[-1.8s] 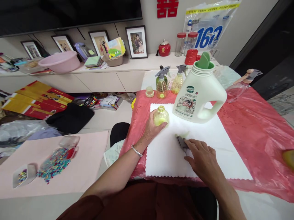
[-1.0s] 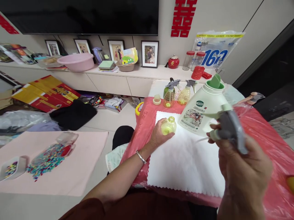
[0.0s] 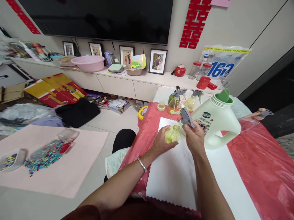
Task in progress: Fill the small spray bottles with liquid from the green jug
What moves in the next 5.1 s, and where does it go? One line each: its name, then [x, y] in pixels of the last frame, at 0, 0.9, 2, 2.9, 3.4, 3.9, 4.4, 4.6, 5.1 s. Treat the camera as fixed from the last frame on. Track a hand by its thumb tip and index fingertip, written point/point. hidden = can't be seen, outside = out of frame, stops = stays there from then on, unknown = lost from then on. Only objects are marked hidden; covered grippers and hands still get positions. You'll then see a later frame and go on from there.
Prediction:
yellow translucent spray bottle: [172, 134] [172, 135] [175, 139] [175, 140] [174, 141] [174, 140] [172, 139] [171, 138] [171, 135]
grey trigger spray head: [186, 117] [179, 119] [178, 125] [176, 125] [177, 124] [177, 125] [179, 127] stops
left hand: [178, 143]/[170, 127] [179, 144]/[170, 127] [176, 132]/[174, 127] [173, 131]/[175, 127] [174, 131]/[175, 128] [173, 130]/[175, 128] [174, 135]/[176, 127] [179, 138]/[176, 127] [178, 133]/[175, 128]
right hand: [183, 124]/[181, 120] [179, 127]/[176, 121] [177, 131]/[173, 124] [177, 133]/[174, 126] [174, 133]/[173, 127] [176, 133]/[171, 129] [174, 134]/[174, 129] stops

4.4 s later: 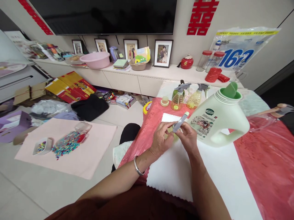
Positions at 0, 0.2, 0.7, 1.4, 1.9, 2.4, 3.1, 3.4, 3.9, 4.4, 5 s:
left hand: [174, 131]/[177, 123] [179, 134]/[176, 123] [179, 129]/[176, 124] [178, 128]/[176, 125] [176, 126]/[174, 125] [174, 125]/[175, 124] [176, 128]/[174, 124] [175, 126]/[173, 123] [171, 126]/[173, 121] [172, 130]/[176, 123] [176, 128]/[175, 123]

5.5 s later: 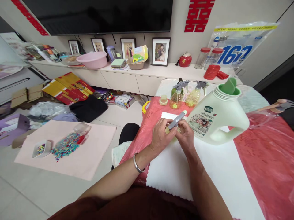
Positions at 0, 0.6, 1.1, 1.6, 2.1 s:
left hand: [175, 127]/[174, 123] [176, 147]/[171, 123] [180, 146]/[169, 125] [181, 146]/[168, 123] [181, 149]/[170, 123]
right hand: [172, 128]/[175, 125] [176, 131]/[173, 123] [173, 130]/[174, 125] [171, 133]/[174, 125] [177, 122]/[185, 126]

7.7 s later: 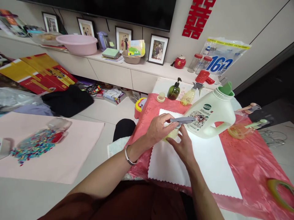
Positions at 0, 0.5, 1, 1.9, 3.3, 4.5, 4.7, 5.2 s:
yellow translucent spray bottle: [172, 133] [177, 138] [175, 139] [175, 139] [176, 139] [172, 127] stops
grey trigger spray head: [182, 120] [192, 128] [191, 129] [189, 128] [191, 130] [177, 155] stops
left hand: [178, 122]/[176, 124] [182, 153]/[177, 127] [182, 151]/[178, 132] [181, 152]/[176, 131] [181, 153]/[176, 130] [179, 137]/[170, 119] [178, 137]/[169, 120] [178, 139]/[169, 121]
right hand: [167, 136]/[175, 123] [175, 141]/[180, 133] [179, 134]/[185, 132] [179, 132]/[185, 130] [186, 133]/[190, 126] [184, 154]/[179, 149] [205, 150]/[205, 145] [218, 126]/[220, 124]

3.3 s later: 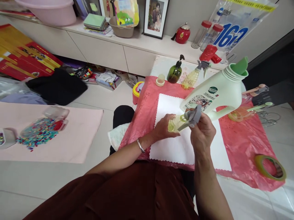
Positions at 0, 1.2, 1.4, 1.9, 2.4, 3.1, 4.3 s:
yellow translucent spray bottle: [176, 124] [172, 113] [172, 114] [172, 114] [174, 115] stops
grey trigger spray head: [194, 116] [176, 138] stops
pale green detergent jug: [216, 93] [216, 93] [216, 93] [215, 94] [222, 96] [245, 122] [237, 119]
left hand: [181, 137]/[176, 116] [180, 122]/[171, 104] [178, 122]/[170, 106] [178, 124]/[169, 106] [179, 127]/[172, 107] stops
right hand: [188, 120]/[192, 112] [183, 138]/[179, 133] [205, 134]/[204, 129] [221, 110]/[222, 108] [228, 107]/[232, 110] [266, 132]/[256, 123] [260, 121]/[255, 114]

